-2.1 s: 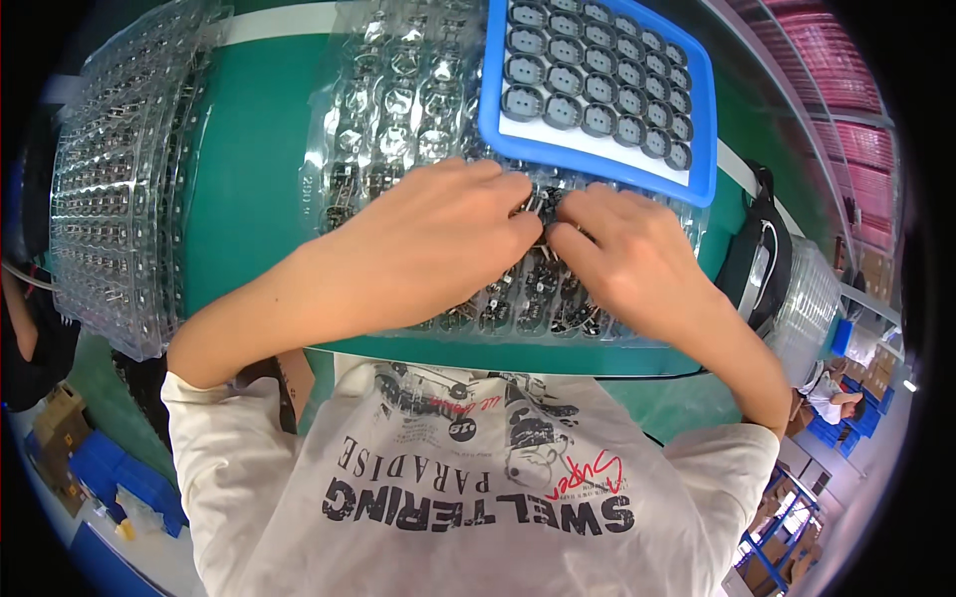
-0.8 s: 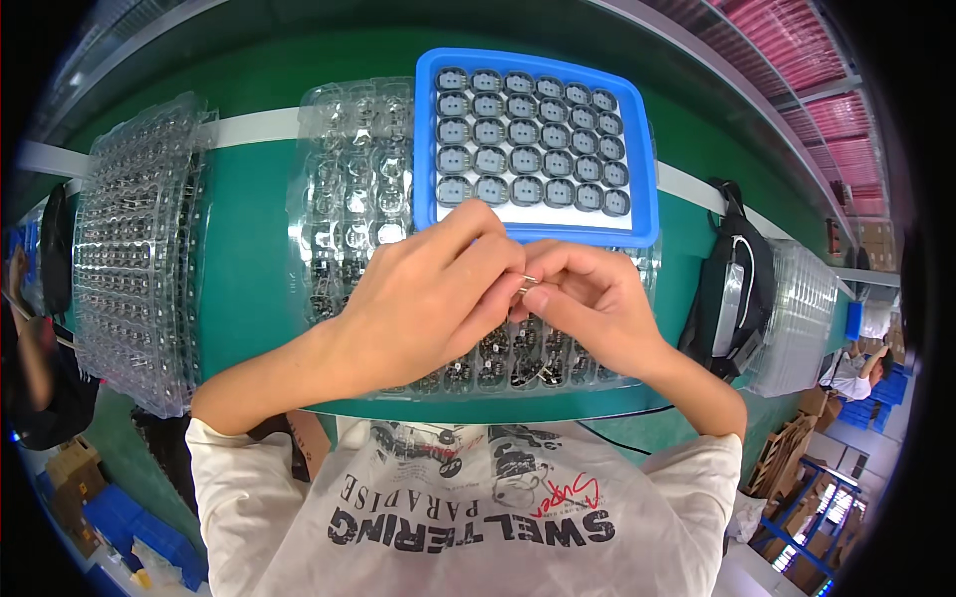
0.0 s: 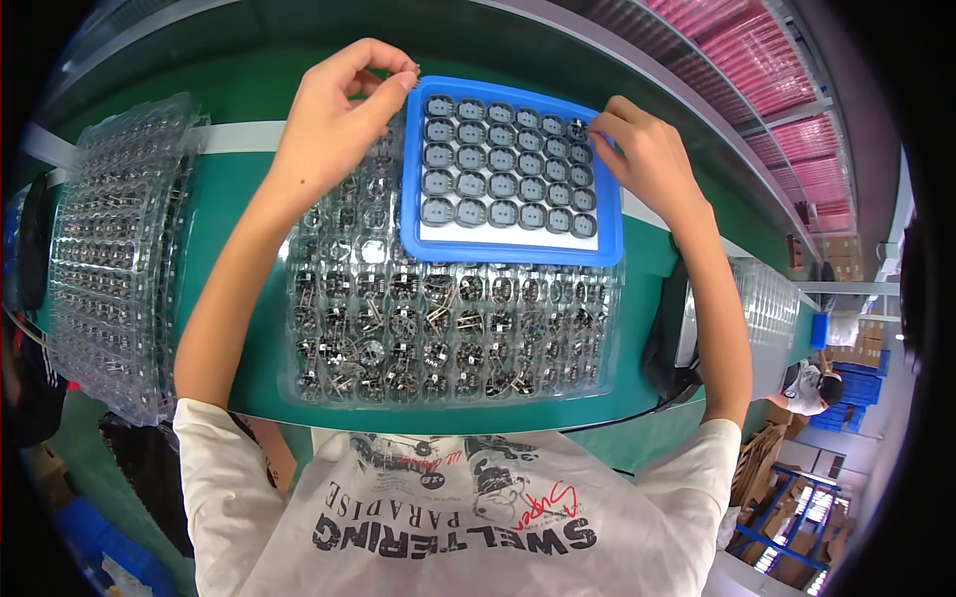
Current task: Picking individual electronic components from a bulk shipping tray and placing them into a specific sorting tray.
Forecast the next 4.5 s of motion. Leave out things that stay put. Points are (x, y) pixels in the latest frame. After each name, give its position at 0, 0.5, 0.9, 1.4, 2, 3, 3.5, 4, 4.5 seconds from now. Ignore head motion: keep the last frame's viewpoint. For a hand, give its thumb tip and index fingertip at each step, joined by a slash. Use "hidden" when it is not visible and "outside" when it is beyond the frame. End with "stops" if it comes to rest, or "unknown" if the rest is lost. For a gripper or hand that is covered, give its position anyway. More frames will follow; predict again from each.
blue sorting tray with grey holders: (512, 169) (512, 169) (512, 169) (512, 169) (512, 169) (510, 182) stops
small black two-pin electronic component: (578, 128) (574, 129) (576, 128) (577, 133) (577, 132) (579, 149) stops
small black two-pin electronic component: (415, 72) (421, 82) (433, 86) (448, 103) (451, 107) (450, 115) (441, 117) stops
small black two-pin electronic component: hidden hidden hidden hidden hidden hidden hidden (592, 326) (603, 283)
left hand: (417, 81)/(412, 79) (413, 92)/(406, 86) (420, 96)/(411, 90) (435, 109)/(426, 103) (441, 105)/(435, 101) (438, 108)/(437, 103) (425, 106)/(412, 90) (384, 344)/(388, 317) (413, 285)/(384, 274)
right hand: (602, 137)/(604, 129) (597, 137)/(597, 131) (600, 135)/(599, 129) (593, 138)/(592, 134) (585, 135)/(584, 132) (602, 128)/(597, 132) (632, 205)/(633, 205) (607, 323)/(614, 313) (595, 305)/(597, 287)

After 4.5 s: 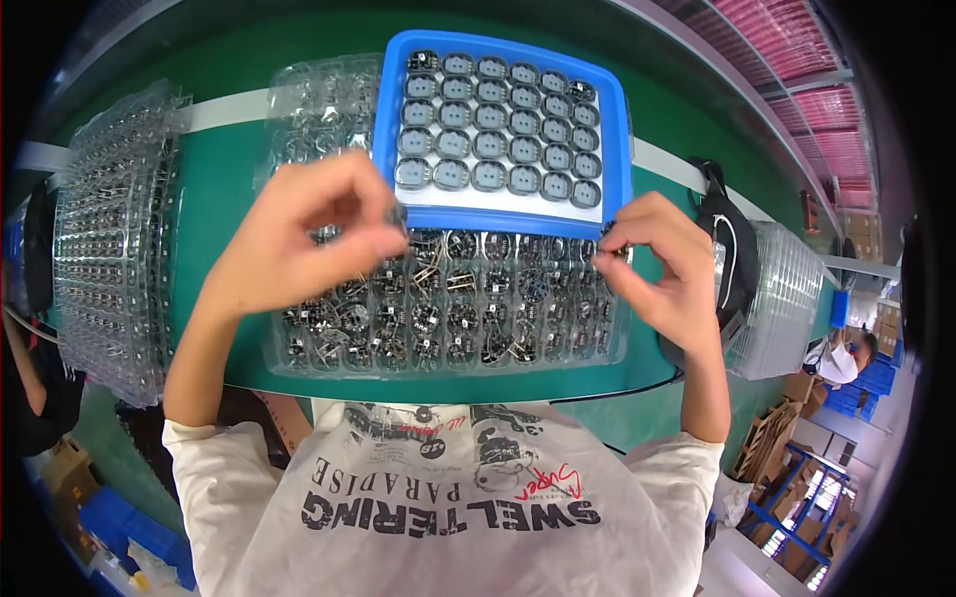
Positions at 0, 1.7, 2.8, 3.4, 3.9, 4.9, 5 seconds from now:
blue sorting tray with grey holders: (506, 131) (499, 129) (493, 116) (493, 116) (476, 129) (499, 139) (498, 140)
small black two-pin electronic component: (612, 239) (588, 120) (582, 114) stops
small black two-pin electronic component: hidden hidden (507, 154) (563, 81) (571, 74) (553, 86) (554, 87)
small black two-pin electronic component: (394, 218) (309, 207) hidden (323, 113) (348, 101) hidden hidden
left hand: (389, 244)/(357, 234) (335, 136)/(376, 121) (493, 132)/(520, 95) (314, 71)/(335, 49) (355, 70)/(387, 67) (464, 35)/(449, 45) (463, 35)/(449, 45)
right hand: (604, 264)/(606, 243) (601, 123)/(600, 119) (510, 174)/(490, 140) (586, 86)/(583, 78) (593, 79)/(591, 74) (602, 121)/(607, 113) (604, 124)/(609, 116)

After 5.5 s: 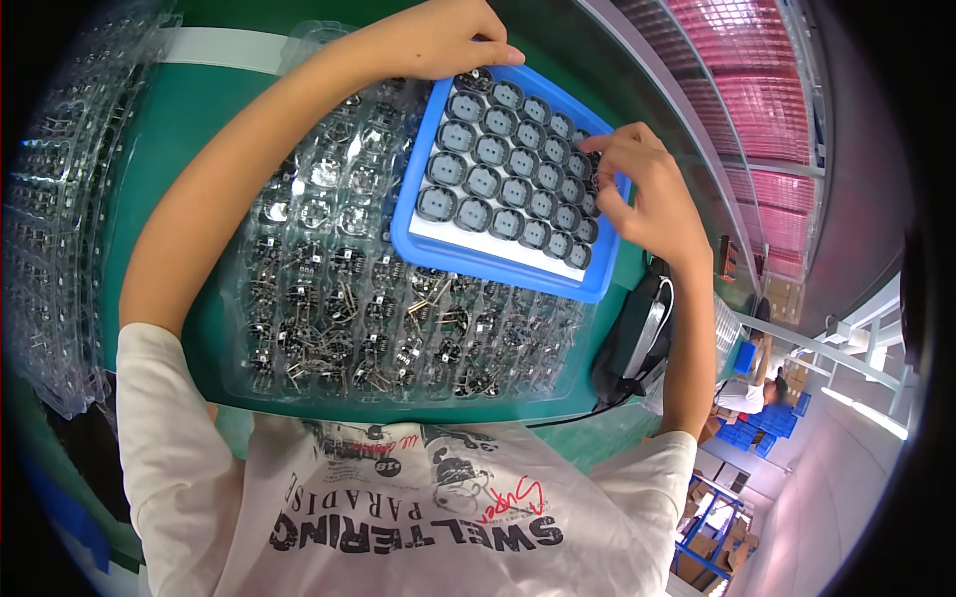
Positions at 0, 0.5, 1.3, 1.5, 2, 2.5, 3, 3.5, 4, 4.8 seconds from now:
small black two-pin electronic component: hidden hidden hidden (572, 46) (583, 118) (568, 121) stops
left hand: (516, 55)/(492, 57) (517, 58)/(492, 58) (505, 15)/(524, 4) (566, 64)/outside (539, 64)/(542, 51) (523, 63)/(525, 61) (523, 67)/(525, 59) (526, 77)/(523, 62) (522, 78)/(519, 62) (533, 74)/(526, 62)
right hand: (615, 193)/(619, 187) (604, 152)/(608, 145) (604, 142)/(607, 133) (616, 120)/(615, 102) (601, 127)/(599, 119) (584, 133)/(587, 126) (582, 135)/(584, 128) (610, 136)/(609, 132) (614, 182)/(615, 175) (636, 204)/(641, 200)

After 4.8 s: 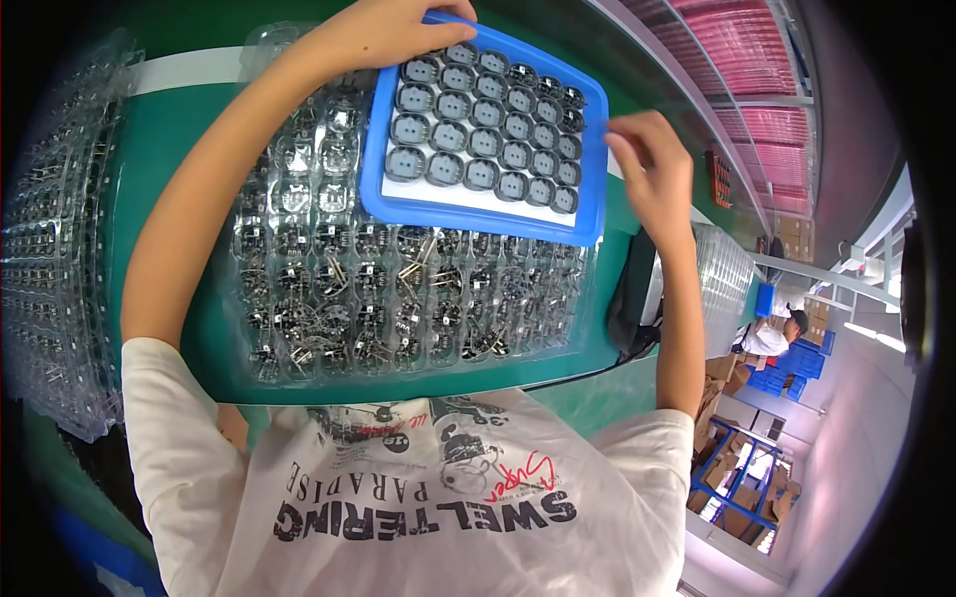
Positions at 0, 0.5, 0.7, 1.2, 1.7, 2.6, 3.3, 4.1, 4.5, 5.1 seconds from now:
small black two-pin electronic component: hidden (582, 262) (613, 234) (549, 109) (546, 108) (537, 106) stops
small black two-pin electronic component: hidden hidden hidden hidden hidden hidden hidden (527, 292) (572, 286) (477, 48)
left hand: (475, 32)/(469, 23) (459, 24)/(452, 16) stops
right hand: (613, 142)/(617, 137) (594, 271)/(596, 261) (629, 245)/(629, 239) (572, 118)/(570, 107) (568, 117)/(565, 106) (526, 306)/(533, 284) (586, 240)/(585, 236) (532, 289)/(546, 282) (581, 286)/(575, 286) (493, 61)/(494, 51)

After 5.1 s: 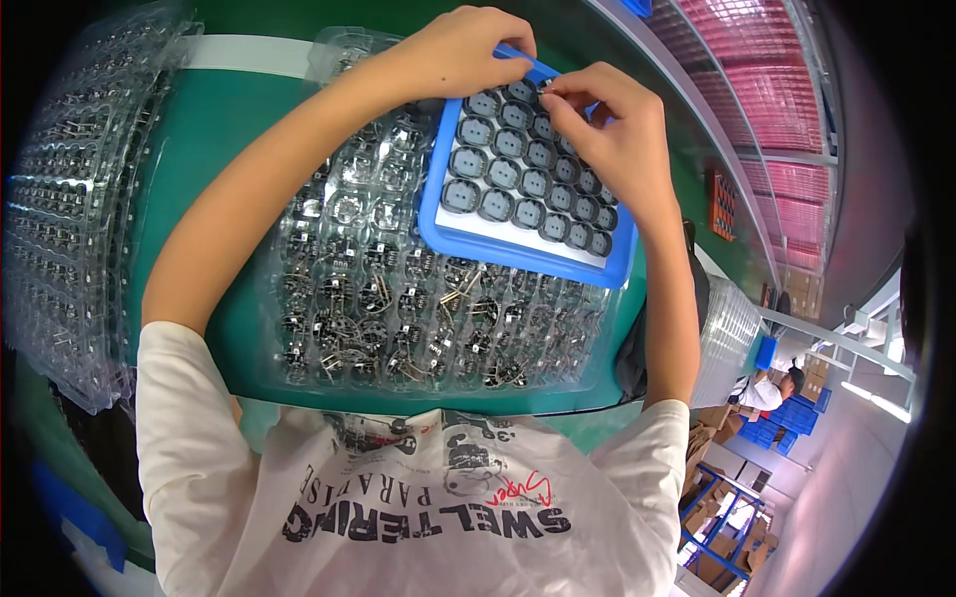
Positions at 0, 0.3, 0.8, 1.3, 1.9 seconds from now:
small black two-pin electronic component: (542, 88) (528, 82) (522, 85) (516, 91) hidden
left hand: (526, 64)/(522, 53) (528, 62)/(526, 51) (535, 52)/(526, 51) (533, 61)/(524, 55) (529, 85)/(510, 59)
right hand: (555, 105)/(557, 94) (537, 94)/(540, 83) (546, 94)/(545, 86) (531, 96)/(533, 85) (587, 309)/(587, 292)

